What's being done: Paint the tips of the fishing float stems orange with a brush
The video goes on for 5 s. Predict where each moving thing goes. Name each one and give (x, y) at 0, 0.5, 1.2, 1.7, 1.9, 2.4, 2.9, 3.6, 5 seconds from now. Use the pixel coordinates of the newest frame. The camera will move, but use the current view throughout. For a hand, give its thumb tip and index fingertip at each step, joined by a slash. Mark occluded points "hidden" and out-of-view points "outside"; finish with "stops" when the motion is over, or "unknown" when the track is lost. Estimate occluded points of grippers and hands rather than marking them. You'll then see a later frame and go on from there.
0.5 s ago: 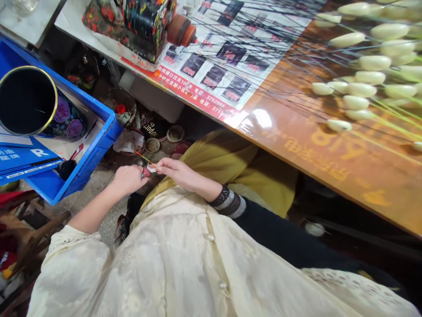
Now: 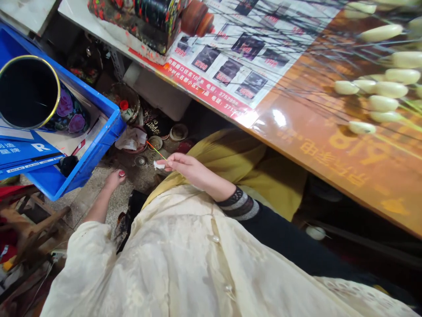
fishing float with red-painted tip: (158, 152) (162, 149) (176, 148) (169, 153) (167, 152) (167, 153) (166, 153) (172, 153) (171, 150)
small white tissue: (159, 165) (161, 162) (167, 153) (172, 151) (170, 151) (170, 151) (171, 152) (169, 153) (166, 157)
left hand: (127, 176)/(126, 175) (131, 165)/(130, 165) (165, 157)/(162, 158) (170, 154)/(165, 155) (169, 154)/(163, 156) (168, 155)/(166, 155) stops
right hand: (166, 162)/(169, 167) (169, 159)/(172, 164) (183, 158)/(181, 159) (177, 161)/(175, 161) (176, 160)/(174, 161) (176, 161)/(173, 161) (176, 160)/(172, 162) (180, 157)/(176, 158) (180, 158)/(177, 159)

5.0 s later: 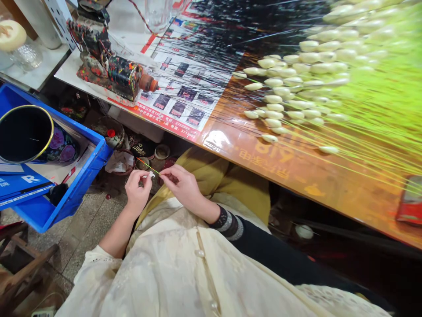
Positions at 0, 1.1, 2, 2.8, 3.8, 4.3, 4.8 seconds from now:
fishing float with red-painted tip: (153, 169) (153, 176) (153, 172) (154, 175) (218, 214) (158, 184) (134, 175)
small white tissue: (150, 176) (149, 176) (142, 181) hidden hidden hidden hidden
left hand: (151, 175)/(151, 176) (148, 175)/(148, 179) (143, 182)/(144, 183) (126, 191)/(125, 191) (211, 219)/(205, 205) (173, 191)/(181, 189) (144, 175)/(152, 175)
right hand: (162, 176)/(160, 176) (160, 179)/(158, 181) (161, 179)/(161, 181) (163, 183)/(162, 183) (175, 132)/(167, 132) (132, 17)/(139, 33) (105, 53)/(107, 57)

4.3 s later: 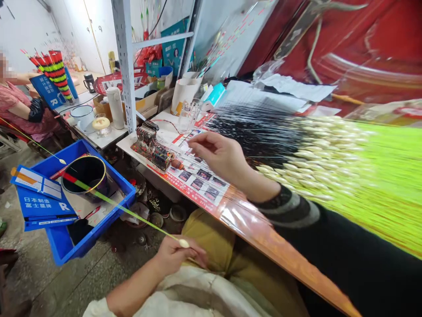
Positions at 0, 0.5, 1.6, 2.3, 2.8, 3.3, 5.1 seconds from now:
fishing float with red-painted tip: (183, 243) (160, 227) (163, 229) (164, 231) (165, 231) (165, 230) (155, 169)
left hand: (199, 254)/(205, 256) (170, 229)/(177, 232) (172, 231)/(179, 232) (173, 232)/(180, 235) (173, 232)/(181, 235) (174, 232)/(181, 235) (162, 189)/(163, 180)
right hand: (187, 145)/(187, 146) (159, 140)/(159, 141) (160, 140)/(162, 140) (160, 140)/(158, 140) (159, 142)/(154, 142) (158, 142)/(154, 141) outside/(307, 301)

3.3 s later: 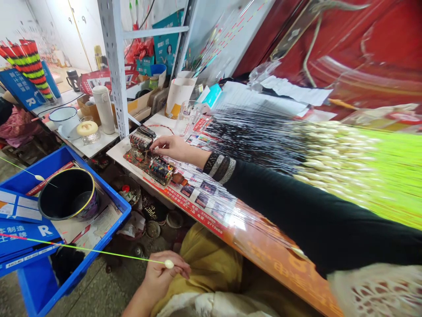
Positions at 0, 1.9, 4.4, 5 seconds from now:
fishing float with red-painted tip: (169, 263) (168, 225) hidden hidden
left hand: (180, 267)/(189, 269) (182, 261)/(178, 232) (45, 165)/(55, 164) (311, 278)/(318, 264)
right hand: (155, 152)/(150, 150) outside outside outside

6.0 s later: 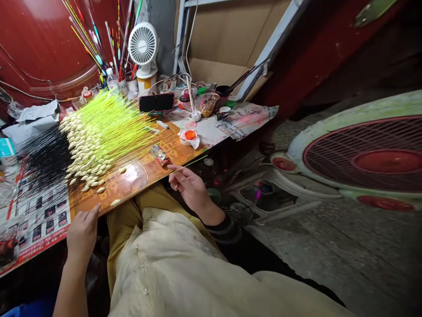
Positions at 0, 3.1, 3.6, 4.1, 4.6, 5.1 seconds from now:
left hand: (98, 214)/(98, 205) (99, 216)/(96, 203) (100, 216)/(100, 205) (90, 212)/(90, 200) (86, 218)/(89, 205) (68, 229)/(74, 217)

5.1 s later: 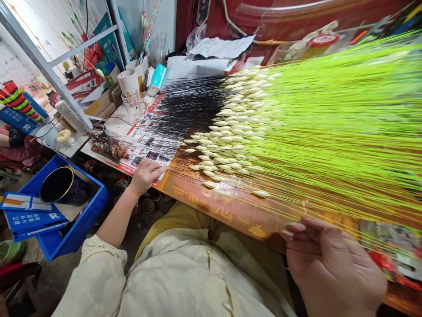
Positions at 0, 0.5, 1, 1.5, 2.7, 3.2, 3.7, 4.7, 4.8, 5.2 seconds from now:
fishing float with yellow-green stem: (222, 192) (218, 189) (215, 185) (296, 181) hidden hidden (328, 183) (316, 182) stops
left hand: (158, 171)/(169, 167) (158, 169)/(166, 166) (153, 167)/(161, 163) (274, 202)/(312, 194) unknown
right hand: (323, 225)/(305, 220) (319, 223)/(301, 219) (319, 220)/(300, 216) (358, 217)/(312, 201) unknown

